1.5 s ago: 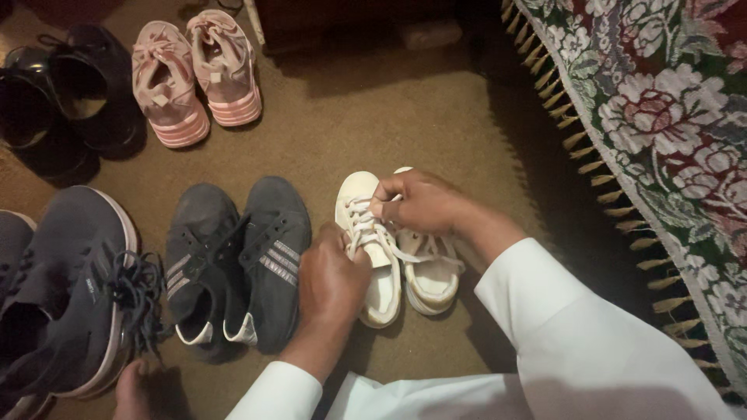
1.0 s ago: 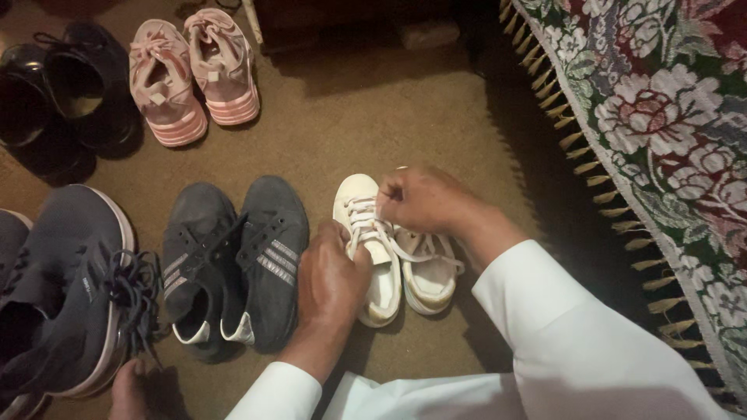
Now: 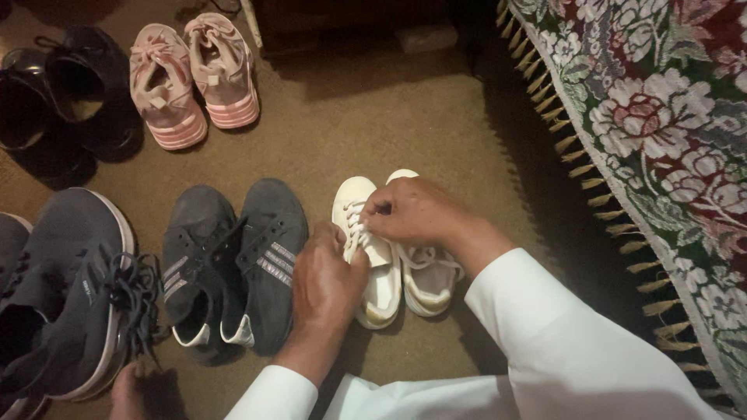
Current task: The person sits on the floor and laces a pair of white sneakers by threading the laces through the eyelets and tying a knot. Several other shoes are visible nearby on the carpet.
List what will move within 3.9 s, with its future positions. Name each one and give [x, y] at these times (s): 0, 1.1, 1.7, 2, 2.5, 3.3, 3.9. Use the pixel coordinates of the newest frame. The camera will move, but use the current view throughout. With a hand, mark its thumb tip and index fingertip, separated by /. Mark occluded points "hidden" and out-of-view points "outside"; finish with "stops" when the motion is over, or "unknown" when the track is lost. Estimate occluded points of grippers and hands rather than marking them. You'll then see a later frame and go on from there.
left hand: [360, 251]/[340, 240] [367, 248]/[345, 244] [338, 231]/[338, 241] [359, 239]/[345, 251] [365, 245]/[348, 253] [355, 250]/[345, 250] [373, 254]/[344, 244]
right hand: [368, 225]/[367, 218] [380, 249]/[388, 225] [395, 241]/[395, 219] [397, 243]/[393, 218] [394, 243]/[392, 220] [401, 248]/[400, 234] [360, 209]/[360, 206]

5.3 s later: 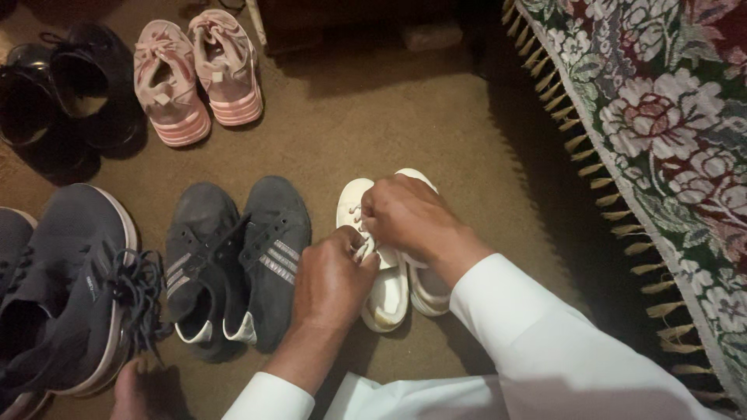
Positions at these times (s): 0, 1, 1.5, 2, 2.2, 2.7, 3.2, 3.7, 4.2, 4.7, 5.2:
white shoelace: [365, 236] [372, 234] [366, 235] [369, 233] [369, 233] [372, 231] [373, 230] [371, 225] [375, 229] stops
left hand: [374, 257]/[361, 241] [371, 255]/[358, 240] [372, 255]/[360, 240] [369, 253]/[357, 238] [368, 252]/[356, 237] [362, 254]/[351, 247] [360, 251]/[350, 245] [341, 226]/[342, 238] [353, 231]/[350, 243] [371, 231]/[371, 238] [367, 238]/[371, 241]
right hand: [368, 221]/[370, 218] [381, 219]/[379, 216] [376, 232]/[379, 234] [376, 218]/[383, 223] [392, 243]/[394, 220] [404, 242]/[403, 225] [410, 238]/[406, 219] [407, 246]/[403, 228] [403, 246]/[402, 232] [424, 273]/[424, 265] [414, 208]/[407, 192]

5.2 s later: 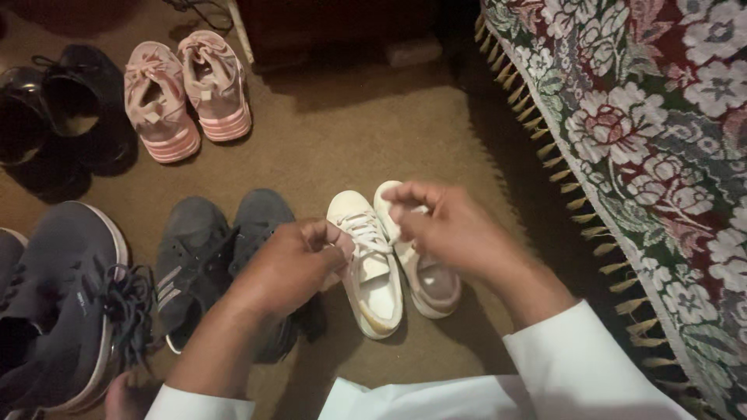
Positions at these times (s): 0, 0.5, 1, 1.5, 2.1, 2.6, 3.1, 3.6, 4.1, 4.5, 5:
white shoelace: [364, 236] [365, 234] [381, 239] [365, 238] [362, 225] [365, 238] [364, 237] [365, 235] [365, 245] [367, 238] [367, 239]
left hand: [352, 247]/[356, 250] [344, 211]/[341, 210] [361, 244]/[360, 238] [361, 260]/[350, 244] [364, 243]/[361, 234] [364, 248]/[369, 256] [368, 242]/[367, 254] [363, 241]/[367, 254] [340, 247]/[337, 242] [351, 247]/[350, 233] [364, 233]/[371, 249]
right hand: [397, 217]/[390, 202] [373, 241]/[376, 245] [387, 234]/[385, 239] [369, 211]/[361, 213] [359, 219]/[371, 205] [380, 263]/[384, 251] [378, 241]/[377, 242] [379, 233]/[378, 227] [404, 244]/[405, 229] [387, 229]/[386, 212] [390, 229]/[394, 224]

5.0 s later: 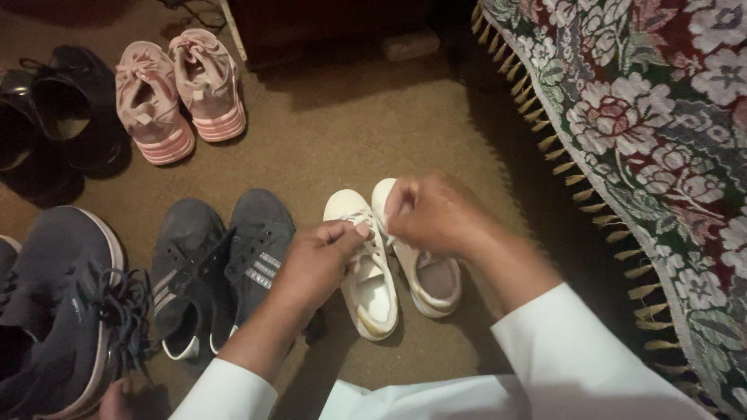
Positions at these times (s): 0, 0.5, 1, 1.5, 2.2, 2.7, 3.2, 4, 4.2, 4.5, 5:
left hand: [364, 232]/[371, 248] [350, 231]/[346, 236] [356, 239]/[361, 252] [360, 244]/[361, 255] [356, 244]/[358, 249] [357, 239]/[351, 236] [354, 246]/[363, 249] [358, 246]/[362, 251] [356, 251]/[361, 254] [352, 244]/[345, 252] [342, 251]/[341, 241]
right hand: [391, 228]/[395, 223] [364, 266]/[374, 258] [358, 264]/[352, 260] [367, 211]/[368, 212] [364, 253]/[362, 243] [365, 247]/[372, 244] [371, 259]/[379, 257] [376, 251]/[385, 250] [384, 253]/[393, 255] [388, 257]/[399, 256] [387, 259]/[403, 253]

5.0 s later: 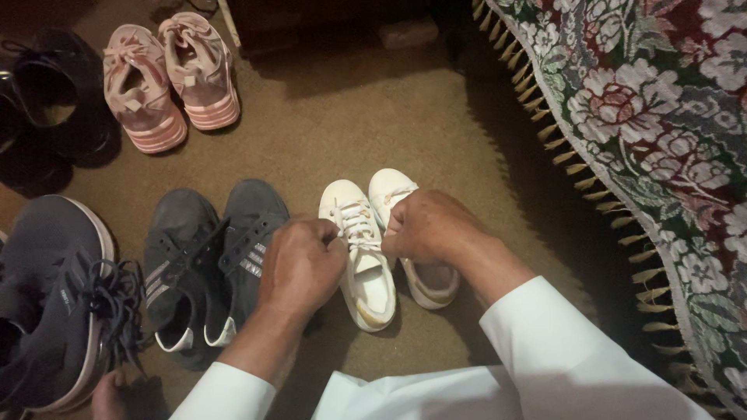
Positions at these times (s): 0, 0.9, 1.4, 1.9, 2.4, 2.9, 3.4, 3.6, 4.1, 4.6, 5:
left hand: [339, 242]/[338, 231] [337, 243]/[334, 236] [338, 241]/[329, 230] [349, 235]/[347, 236] [343, 238]/[347, 241] [342, 234]/[347, 242] [356, 243]/[357, 235] [362, 249]/[360, 240] stops
right hand: [385, 249]/[401, 243] [389, 251]/[405, 244] [393, 254]/[402, 248] [393, 244]/[392, 239] [392, 259]/[393, 247] [363, 240]/[354, 221] [368, 226]/[365, 223] [367, 225]/[365, 222] [365, 226]/[364, 223] stops

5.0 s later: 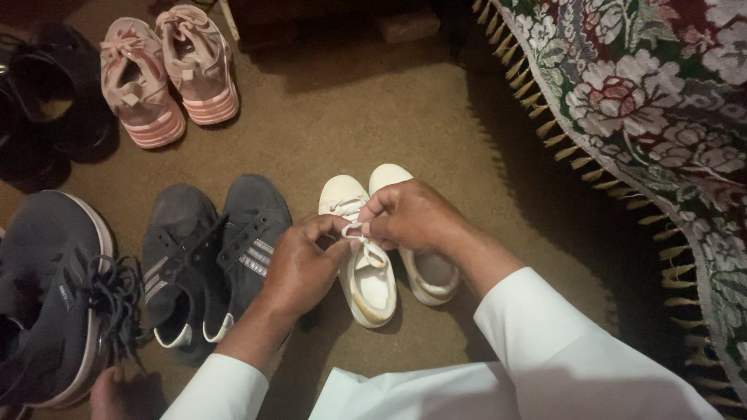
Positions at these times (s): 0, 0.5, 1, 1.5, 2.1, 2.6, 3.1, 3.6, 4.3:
right hand: [363, 227]/[363, 223] [363, 227]/[364, 221] [365, 229]/[370, 219] [360, 232]/[366, 217] [359, 233]/[359, 217] [364, 229]/[355, 211] [380, 241]/[380, 234] [374, 239]/[372, 233] [368, 245]/[365, 237]

